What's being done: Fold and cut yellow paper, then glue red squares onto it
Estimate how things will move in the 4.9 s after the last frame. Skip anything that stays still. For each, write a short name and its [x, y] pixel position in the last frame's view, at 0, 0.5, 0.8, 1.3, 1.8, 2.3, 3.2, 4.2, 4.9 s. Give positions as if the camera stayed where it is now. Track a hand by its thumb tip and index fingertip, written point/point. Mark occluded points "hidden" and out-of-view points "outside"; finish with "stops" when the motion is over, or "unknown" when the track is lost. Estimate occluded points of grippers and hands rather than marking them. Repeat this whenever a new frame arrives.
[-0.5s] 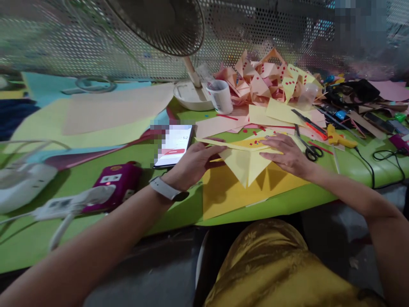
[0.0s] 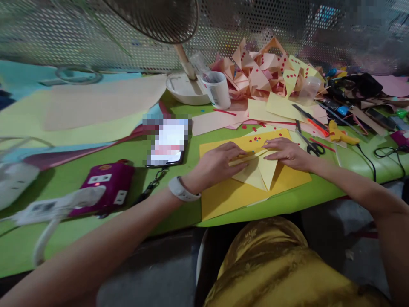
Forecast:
left hand: [248, 162]/[248, 156] [247, 160]/[247, 160] [247, 160]/[246, 161] [247, 162]/[251, 160] [240, 174]/[252, 168] [251, 178]/[260, 166] [256, 183]/[257, 167] [262, 185]/[259, 165] [261, 186]/[262, 165]
right hand: [273, 156]/[263, 161] [266, 162]/[266, 163] [261, 158]/[267, 163] [261, 157]/[268, 161] [259, 154]/[267, 159] [259, 154]/[266, 159] [259, 156]/[268, 160] [262, 154]/[266, 155] [270, 158]/[274, 150]

